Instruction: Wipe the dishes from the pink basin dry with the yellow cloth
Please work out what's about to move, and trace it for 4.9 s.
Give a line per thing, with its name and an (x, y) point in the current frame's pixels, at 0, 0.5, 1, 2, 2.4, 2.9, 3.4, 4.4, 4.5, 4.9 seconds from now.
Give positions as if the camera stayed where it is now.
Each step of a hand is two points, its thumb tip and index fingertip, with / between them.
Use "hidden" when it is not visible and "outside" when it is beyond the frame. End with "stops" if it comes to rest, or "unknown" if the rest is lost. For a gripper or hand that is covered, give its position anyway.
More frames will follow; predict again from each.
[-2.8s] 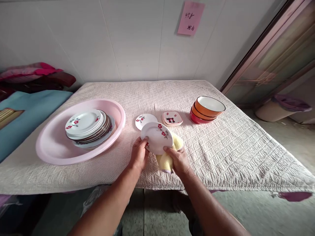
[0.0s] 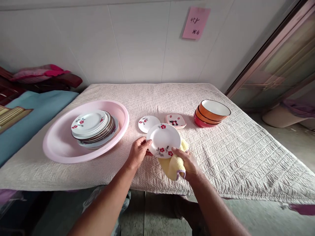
yellow cloth: (174, 163) (165, 157) (166, 158) (166, 158) (164, 158) (164, 157) (165, 156) (165, 152) (165, 152) (162, 153)
white plate with red flowers: (163, 140) (145, 125) (148, 125) stops
left hand: (155, 141)/(152, 144) (141, 129)/(140, 129) (143, 128)/(142, 129) (146, 130)/(143, 132) (146, 132)/(145, 134) (148, 133)/(147, 136) (148, 135)/(148, 137) (133, 184)/(137, 186) (133, 185)/(137, 188) (126, 182)/(131, 185)
right hand: (173, 146)/(170, 143) (167, 152)/(167, 151) (168, 152)/(168, 151) (166, 152)/(167, 153) (165, 152)/(165, 153) (165, 151)/(166, 151) (165, 149)/(166, 150) (168, 148)/(170, 149) (166, 148)/(169, 148) (163, 149)/(166, 149)

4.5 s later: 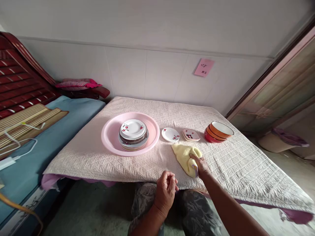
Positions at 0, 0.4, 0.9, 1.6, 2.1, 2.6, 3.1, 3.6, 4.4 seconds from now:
yellow cloth: (187, 157) (186, 157) (187, 159) (188, 159) (186, 159) (186, 159) (186, 159) (185, 159) (191, 170)
white plate with red flowers: (132, 128) (132, 128) (132, 128) (132, 128) (132, 128) (131, 128) (130, 128) (127, 125) (121, 196)
left hand: (174, 175)/(175, 179) (170, 172)/(170, 177) (174, 174)/(174, 177) (161, 156)/(157, 159) (126, 129)/(123, 133) (127, 131)/(123, 133) (126, 130)/(122, 131) (125, 124)/(123, 126) (116, 202)/(113, 198)
right hand: (189, 154)/(190, 155) (189, 154)/(189, 155) (189, 156)/(189, 157) (190, 158)/(187, 157) (187, 159)/(185, 157) (188, 158)/(186, 158) (187, 158)/(185, 157) (187, 158)/(185, 158) (195, 169)/(194, 166)

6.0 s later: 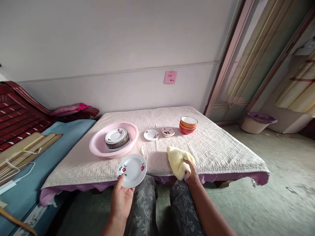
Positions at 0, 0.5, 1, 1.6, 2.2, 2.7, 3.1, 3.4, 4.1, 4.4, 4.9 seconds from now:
yellow cloth: hidden (188, 161) (181, 149) (153, 149) (152, 152) (156, 150) (153, 148) (154, 152) (151, 149) (154, 150) (154, 151)
white plate with red flowers: (132, 170) (152, 155) (154, 153) (151, 154) (150, 152) stops
left hand: (124, 175)/(124, 167) (143, 151)/(146, 148) (147, 148)/(151, 147) (147, 148)/(152, 146) (146, 146)/(153, 146) (145, 147)/(151, 144) (143, 146)/(152, 145) (147, 148)/(154, 146) (142, 147)/(150, 145) unknown

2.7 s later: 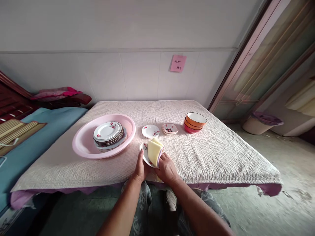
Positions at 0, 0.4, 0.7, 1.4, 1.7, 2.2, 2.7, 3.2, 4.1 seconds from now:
right hand: (156, 165)/(153, 159) (153, 165)/(149, 157) (151, 168)/(148, 159) (150, 165)/(147, 157) (150, 166)/(147, 159) (150, 166)/(147, 160) (150, 166)/(148, 161) (151, 166)/(149, 160) (153, 164)/(151, 158)

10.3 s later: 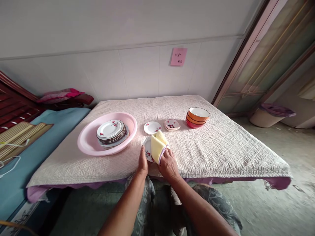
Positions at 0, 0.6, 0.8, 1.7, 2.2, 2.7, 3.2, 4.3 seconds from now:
yellow cloth: (158, 146) (159, 148) (158, 146) (162, 146) (162, 144) (160, 147) (162, 143) (164, 142)
white plate with red flowers: (153, 149) (153, 148) (151, 149) (154, 147) (153, 149) (152, 148) (157, 151) (158, 153)
left hand: (143, 145)/(150, 143) (147, 146)/(153, 145) (143, 146)/(150, 144) (146, 146)/(152, 143) (144, 144)/(150, 142) (149, 149)/(152, 148) (157, 154)/(157, 153) (153, 157)/(158, 151)
right hand: (158, 160)/(156, 153) (158, 161)/(155, 156) (158, 160)/(156, 155) (159, 160)/(157, 154) (161, 158)/(159, 152) (160, 161)/(156, 154) (163, 156)/(159, 146) (166, 150)/(165, 147)

